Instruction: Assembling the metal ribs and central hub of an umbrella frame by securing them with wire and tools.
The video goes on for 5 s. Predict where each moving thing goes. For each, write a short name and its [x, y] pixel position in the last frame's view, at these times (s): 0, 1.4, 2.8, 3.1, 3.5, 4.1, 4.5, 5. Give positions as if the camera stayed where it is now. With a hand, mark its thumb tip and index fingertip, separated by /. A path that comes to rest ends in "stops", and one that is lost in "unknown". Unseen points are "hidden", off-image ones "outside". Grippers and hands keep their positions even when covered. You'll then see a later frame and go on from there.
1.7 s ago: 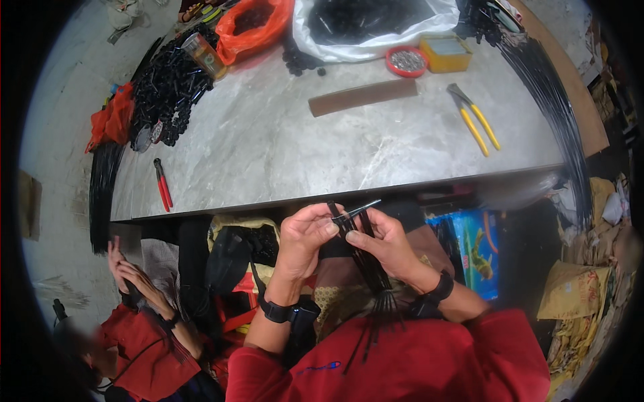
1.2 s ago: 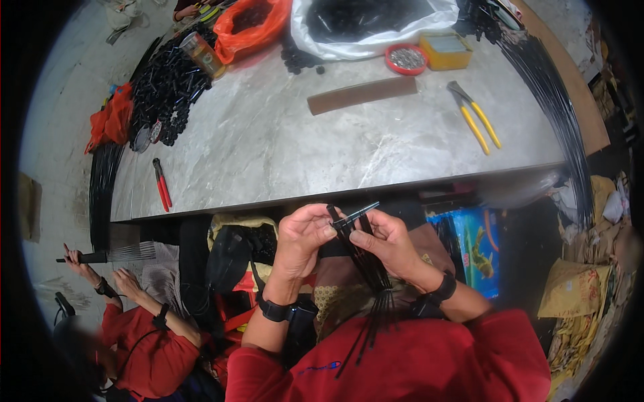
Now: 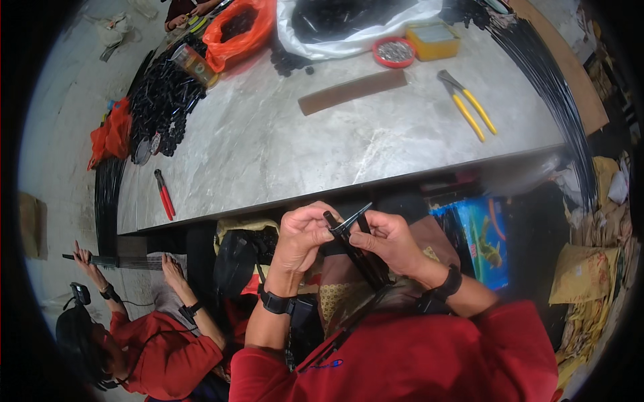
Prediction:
black umbrella rib and shaft assembly: [368, 265] [374, 258] [389, 238] [392, 235] [390, 236] [386, 219] [381, 242] [382, 252]
black plastic umbrella runner hub: hidden hidden hidden hidden hidden [366, 51] [330, 138] [347, 163]
left hand: [334, 234]/[332, 218] [360, 228]/[369, 190] [341, 36]/[339, 33] [349, 26]/[347, 24] [391, 26]/[389, 8] [366, 55]/[362, 32] [325, 149]/[325, 110] [339, 175]/[343, 131]
right hand: [352, 238]/[354, 236] [370, 238]/[366, 220] [381, 212]/[370, 195] [381, 207]/[370, 191] [383, 207]/[370, 192] [383, 201]/[373, 190] [374, 209]/[364, 195] [373, 210]/[362, 197]

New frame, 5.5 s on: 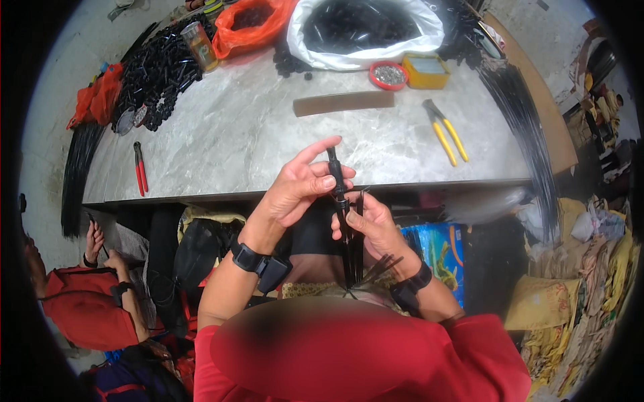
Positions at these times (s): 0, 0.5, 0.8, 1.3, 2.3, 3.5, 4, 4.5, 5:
black plastic umbrella runner hub: [336, 172] [340, 175] [341, 175] [344, 176] [360, 178] [362, 179] [371, 178] stops
left hand: [334, 182]/[338, 143] [339, 182]/[346, 168] [342, 183]/[349, 168] [346, 187]/[354, 171] [358, 190]/[363, 182] [362, 190]/[367, 187] [372, 186]/[366, 182] [370, 190]/[372, 187] [370, 188]/[375, 186]
right hand: [349, 212]/[340, 200] [351, 212]/[343, 199] [354, 212]/[345, 198] [355, 213]/[345, 198] [369, 215]/[356, 210] [372, 214]/[359, 212] [379, 213]/[363, 208] stops

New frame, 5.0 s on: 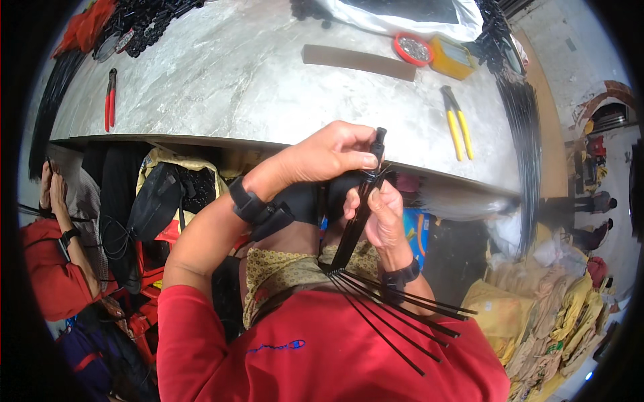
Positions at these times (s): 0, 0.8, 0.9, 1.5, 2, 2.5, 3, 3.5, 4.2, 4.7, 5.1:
black plastic umbrella runner hub: [376, 151] [378, 149] [378, 149] [350, 153] [343, 155] [340, 157] [338, 159] [336, 160] [329, 160] [321, 163] [318, 168]
left hand: [379, 163]/[382, 161] [379, 159]/[375, 156] [378, 159]/[374, 155] [349, 185]/[352, 150] [340, 188]/[342, 150] [339, 191]/[341, 153] [340, 194]/[342, 157] [338, 193]/[340, 159] [330, 193]/[334, 160] [323, 196]/[330, 165] [319, 200]/[325, 172]
right hand: [378, 191]/[362, 185] [380, 192]/[359, 181] [380, 191]/[359, 179] [362, 188]/[341, 180] [344, 196]/[335, 190] [334, 201]/[332, 189] [333, 200]/[330, 190] [333, 198]/[329, 189] [332, 199]/[329, 192] [335, 199]/[323, 196] [345, 190]/[321, 198]

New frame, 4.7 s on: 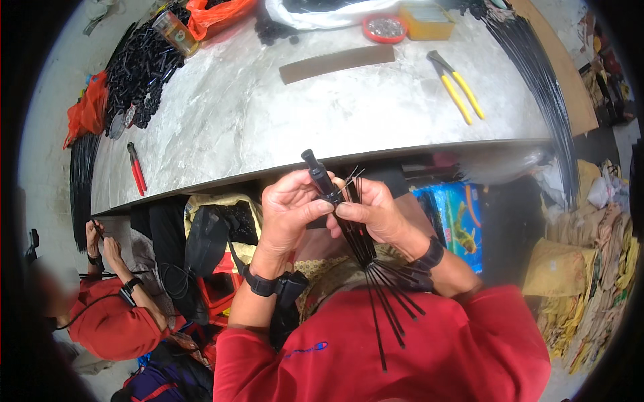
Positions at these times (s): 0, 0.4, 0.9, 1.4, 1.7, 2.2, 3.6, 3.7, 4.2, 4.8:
black umbrella rib and shaft assembly: [358, 239] [359, 241] [360, 238] [368, 230] [366, 230] [345, 248] [320, 251] [317, 249] [311, 247] [328, 235]
black plastic umbrella runner hub: [319, 174] [318, 179] [325, 175] [344, 151] [345, 141] [315, 166] [265, 196] [262, 193] [260, 188] [295, 157]
left hand: [329, 204]/[328, 173] [328, 208]/[326, 181] [334, 204]/[327, 184] [351, 238]/[329, 203] [379, 249]/[378, 232] [325, 231]/[318, 218] [294, 227]/[287, 209] [290, 225]/[283, 207] [285, 218]/[277, 199] [308, 198]/[307, 178]
right hand: [343, 203]/[334, 202] [348, 193]/[332, 204] [349, 191]/[333, 203] [365, 178]/[352, 186] [361, 171]/[352, 177] [340, 195]/[335, 199] [307, 227]/[312, 218] [306, 224]/[309, 217] [304, 222]/[301, 214] [326, 208]/[331, 203]

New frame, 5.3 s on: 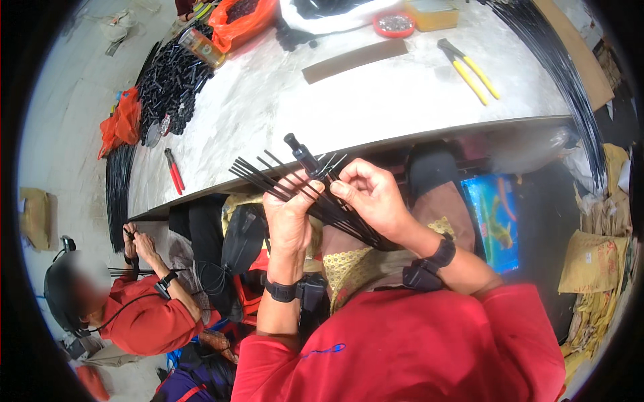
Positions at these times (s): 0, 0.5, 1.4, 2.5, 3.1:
black umbrella rib and shaft assembly: [342, 215] [333, 228] [337, 231] [327, 229] [330, 234]
black plastic umbrella runner hub: [303, 155] [287, 175] [285, 183] [277, 182] [278, 185]
left hand: [320, 185]/[314, 172] [312, 200]/[306, 188] [314, 212]/[305, 194] [304, 205]/[293, 194] [306, 209]/[295, 193]
right hand: [335, 186]/[341, 189] [325, 206]/[330, 205] [325, 196]/[320, 193] [322, 212]/[328, 210] [320, 212]/[326, 212]

